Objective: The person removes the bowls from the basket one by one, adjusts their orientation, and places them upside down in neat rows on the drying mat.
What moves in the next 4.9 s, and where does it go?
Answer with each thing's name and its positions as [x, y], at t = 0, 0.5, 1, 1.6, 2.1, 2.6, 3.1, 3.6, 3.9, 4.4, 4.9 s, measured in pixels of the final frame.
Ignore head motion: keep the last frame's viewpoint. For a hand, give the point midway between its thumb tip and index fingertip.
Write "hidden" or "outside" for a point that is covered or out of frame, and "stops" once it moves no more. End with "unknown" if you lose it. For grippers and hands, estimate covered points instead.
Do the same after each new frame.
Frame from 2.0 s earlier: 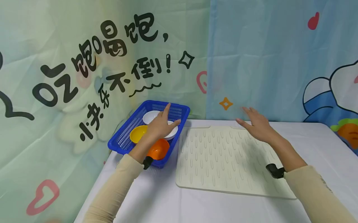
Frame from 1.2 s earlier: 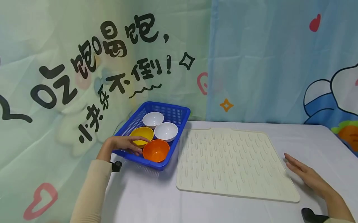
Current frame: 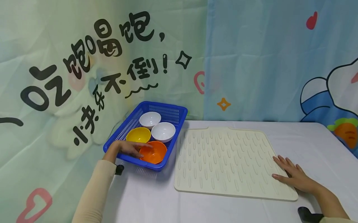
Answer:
orange bowl: [153, 152] [153, 148] [167, 135] [196, 144] [205, 149] [206, 154] [207, 154] [210, 153] [216, 148] [229, 121] [223, 116]
left hand: [162, 150] [161, 145] [173, 133] [196, 137] [204, 140] [206, 143] [207, 142] [209, 136] [207, 124] [205, 124] [206, 129]
right hand: [278, 161] [279, 160] [268, 132] [231, 141] [228, 153] [228, 155] [229, 157] [233, 161] [235, 158] [252, 124] [247, 109]

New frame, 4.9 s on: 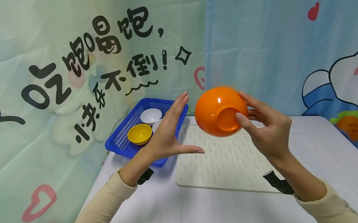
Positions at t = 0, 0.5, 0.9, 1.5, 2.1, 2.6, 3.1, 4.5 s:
orange bowl: [221, 111] [217, 136] [218, 146] [217, 150] [218, 144] [213, 122] [209, 121] [206, 139]
left hand: [206, 125] [210, 132] [218, 140] [220, 145] [222, 139] [219, 121] [216, 119] [212, 136]
right hand: [246, 105] [235, 116] [232, 125] [230, 130] [232, 124] [228, 119] [222, 118] [217, 136]

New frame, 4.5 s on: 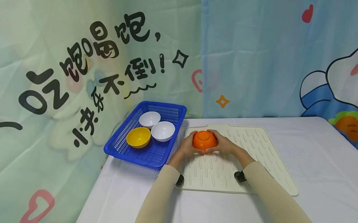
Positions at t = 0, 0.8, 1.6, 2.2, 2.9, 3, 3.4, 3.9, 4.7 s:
yellow bowl: [139, 138] [139, 138] [139, 138] [138, 137] [139, 137] [139, 137] [138, 130] [162, 122] [188, 132]
left hand: [211, 138] [213, 143] [148, 128] [148, 134] [148, 135] [148, 135] [147, 129] [168, 122] [191, 129]
right hand: [216, 138] [217, 138] [213, 134] [214, 135] [214, 134] [214, 134] [215, 134] [216, 121] [210, 136]

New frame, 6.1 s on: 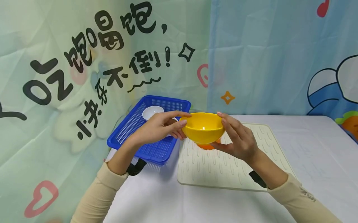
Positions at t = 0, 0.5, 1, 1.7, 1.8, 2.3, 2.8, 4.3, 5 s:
yellow bowl: [203, 128] [204, 116] [209, 114] [211, 136] [211, 138] [211, 144] [212, 143] [234, 128] [246, 120]
left hand: [199, 120] [199, 118] [201, 115] [215, 135] [216, 137] [218, 141] [220, 140] [241, 126] [252, 118]
right hand: [223, 129] [227, 115] [232, 108] [227, 119] [226, 121] [225, 127] [227, 126] [249, 124] [258, 115]

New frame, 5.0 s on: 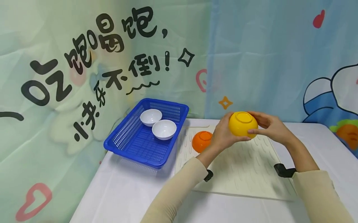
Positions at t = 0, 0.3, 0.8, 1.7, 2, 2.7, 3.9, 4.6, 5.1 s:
yellow bowl: [243, 126] [242, 135] [241, 142] stops
white bowl: [164, 129] [164, 129] [164, 129] [164, 129] [164, 129] [164, 129] [165, 130] [165, 130] [165, 121]
left hand: [249, 124] [249, 132] [247, 139] [248, 143] [247, 140] [194, 111] [174, 128] [172, 128] [172, 120]
right hand: [254, 121] [253, 129] [252, 136] [253, 140] stops

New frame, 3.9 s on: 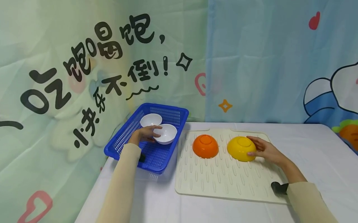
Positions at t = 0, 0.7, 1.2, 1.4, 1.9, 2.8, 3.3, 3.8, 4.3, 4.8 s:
white bowl: [165, 134] [165, 134] [165, 125] [166, 122] [185, 134] [207, 157] [208, 162] [207, 163] [210, 164] [211, 147]
left hand: [174, 131] [172, 132] [171, 123] [172, 120] [187, 129] [205, 146] [206, 149] [205, 150] [201, 152] [197, 152]
right hand: [254, 142] [255, 142] [254, 142] [255, 140] [239, 126] [230, 160] unknown

